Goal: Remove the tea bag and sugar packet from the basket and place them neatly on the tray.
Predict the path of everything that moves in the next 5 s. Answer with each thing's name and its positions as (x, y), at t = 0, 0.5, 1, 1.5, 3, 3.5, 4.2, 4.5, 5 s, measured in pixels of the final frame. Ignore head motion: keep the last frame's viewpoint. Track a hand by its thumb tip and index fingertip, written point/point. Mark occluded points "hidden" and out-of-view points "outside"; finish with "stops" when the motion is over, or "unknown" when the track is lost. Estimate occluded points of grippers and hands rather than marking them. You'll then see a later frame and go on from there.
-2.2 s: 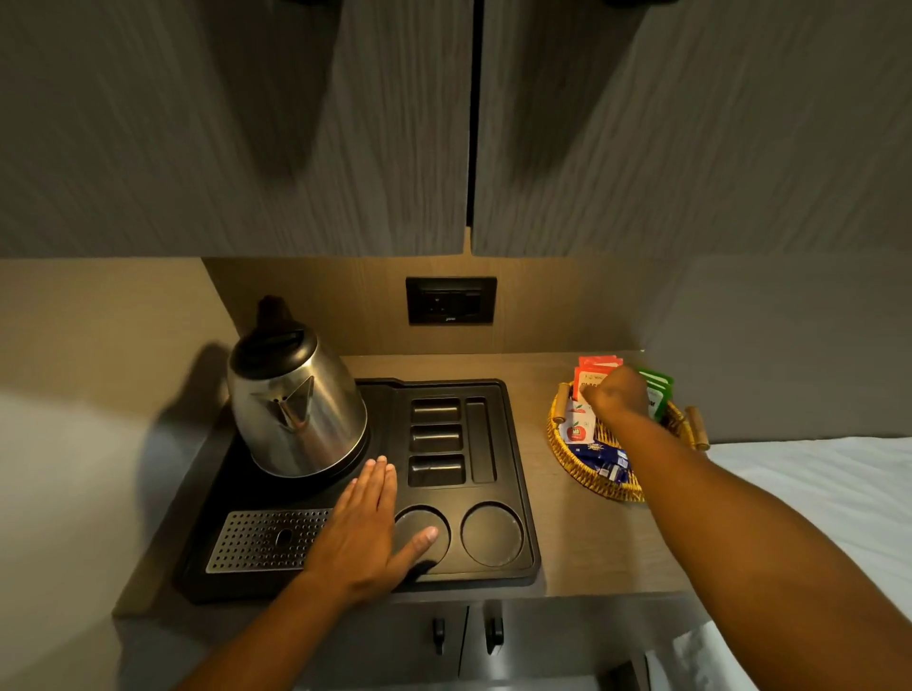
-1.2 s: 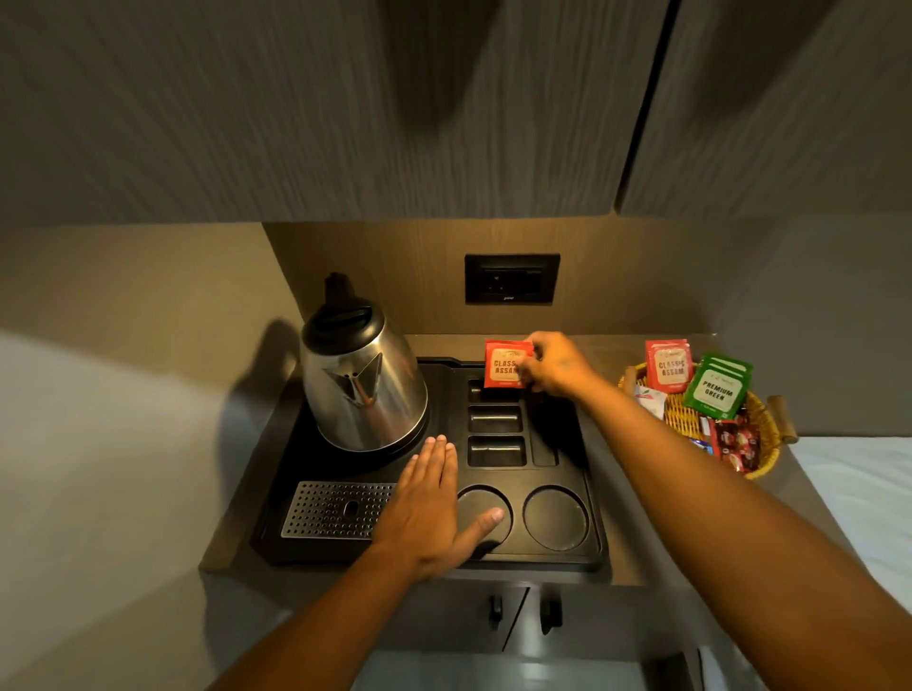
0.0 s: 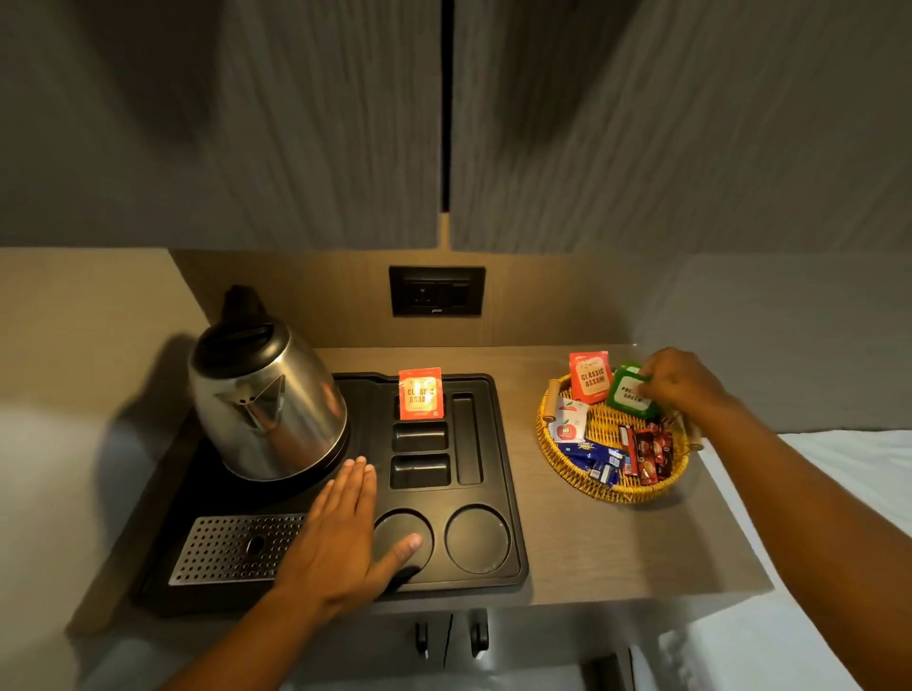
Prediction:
green Premium Green tea bags: (634, 393) (425, 417) stops
white sugar packets: (570, 420) (570, 420) (570, 420) (577, 411) (418, 465) stops
blue sachets: (589, 457) (589, 457) (589, 457) (589, 457) (573, 435) (452, 390) (446, 430) stops
right hand: (639, 386)/(643, 383) (422, 410)/(422, 397) (531, 388)/(537, 358) (586, 411)/(583, 412) (599, 435)/(610, 428) (476, 399)/(475, 389) (537, 402)/(547, 413) (608, 446)/(622, 439) (629, 465)/(642, 441)

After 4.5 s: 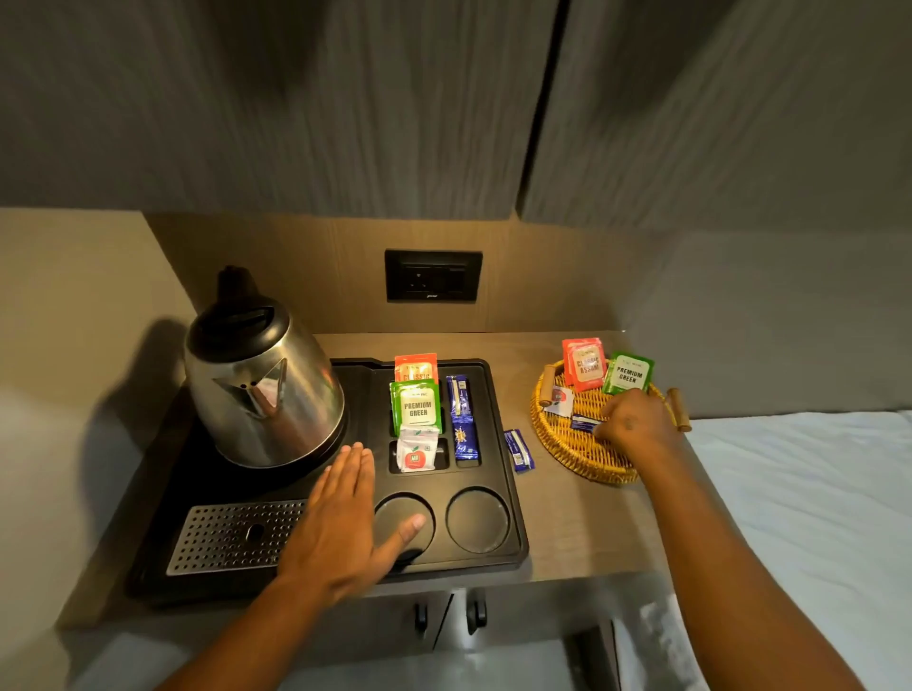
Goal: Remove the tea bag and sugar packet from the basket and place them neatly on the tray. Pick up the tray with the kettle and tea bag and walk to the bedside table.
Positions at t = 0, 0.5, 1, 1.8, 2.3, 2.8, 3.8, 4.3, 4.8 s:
black serving tray: (345, 474) (345, 474) (345, 474) (345, 474) (348, 479) (348, 473) outside hidden hidden
steel electric kettle: (262, 383) (262, 383) (262, 383) (262, 383) (262, 383) (260, 380) (903, 572) hidden hidden
red Classic Assam tea bags: (416, 369) (416, 369) (416, 369) (416, 369) (416, 369) (408, 367) outside hidden hidden
green Premium Green tea bags: (416, 406) (416, 406) (416, 406) (416, 406) (416, 406) (412, 404) outside hidden hidden
white sugar packets: (416, 450) (416, 450) (416, 450) (416, 450) (416, 450) (413, 446) outside hidden hidden
blue sachets: (462, 417) (462, 417) (462, 417) (462, 417) (462, 417) (428, 401) outside hidden hidden
red coffee sachets: (636, 437) (633, 446) (653, 414) (458, 406) (464, 426) (465, 421) outside hidden hidden
left hand: (418, 516)/(365, 444) (416, 516)/(363, 445) (417, 514)/(365, 443) (417, 514)/(364, 444) (216, 486)/(197, 479) (184, 450)/(183, 473) (643, 537)/(610, 556) outside outside
right hand: (597, 427)/(610, 420) (617, 444)/(629, 421) (650, 416)/(659, 425) (445, 423)/(463, 421) (491, 436)/(506, 449) (494, 419)/(495, 453) outside unknown

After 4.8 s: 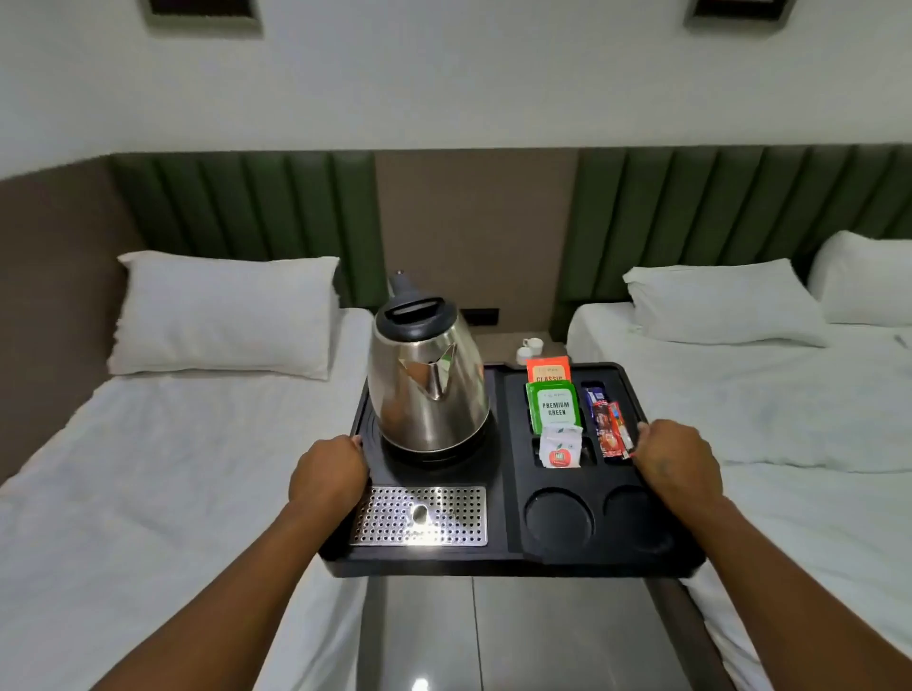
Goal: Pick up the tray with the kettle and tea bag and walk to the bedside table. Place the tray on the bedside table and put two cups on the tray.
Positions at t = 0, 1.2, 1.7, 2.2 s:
black serving tray: (509, 464) (454, 357) stops
steel electric kettle: (428, 376) (428, 332) (433, 338) (429, 340)
red Classic Assam tea bags: (549, 370) (471, 333) stops
green Premium Green tea bags: (554, 406) (473, 346) stops
white sugar packets: (560, 447) (475, 359) stops
blue sachets: (596, 398) (487, 340) stops
red coffee sachets: (611, 427) (492, 355) stops
left hand: (352, 436)/(348, 459) (406, 355)/(407, 360) (412, 357)/(408, 366) (531, 357)/(521, 345)
right hand: (648, 422)/(651, 447) (501, 346)/(503, 355) (503, 349)/(506, 357) (529, 357)/(531, 343)

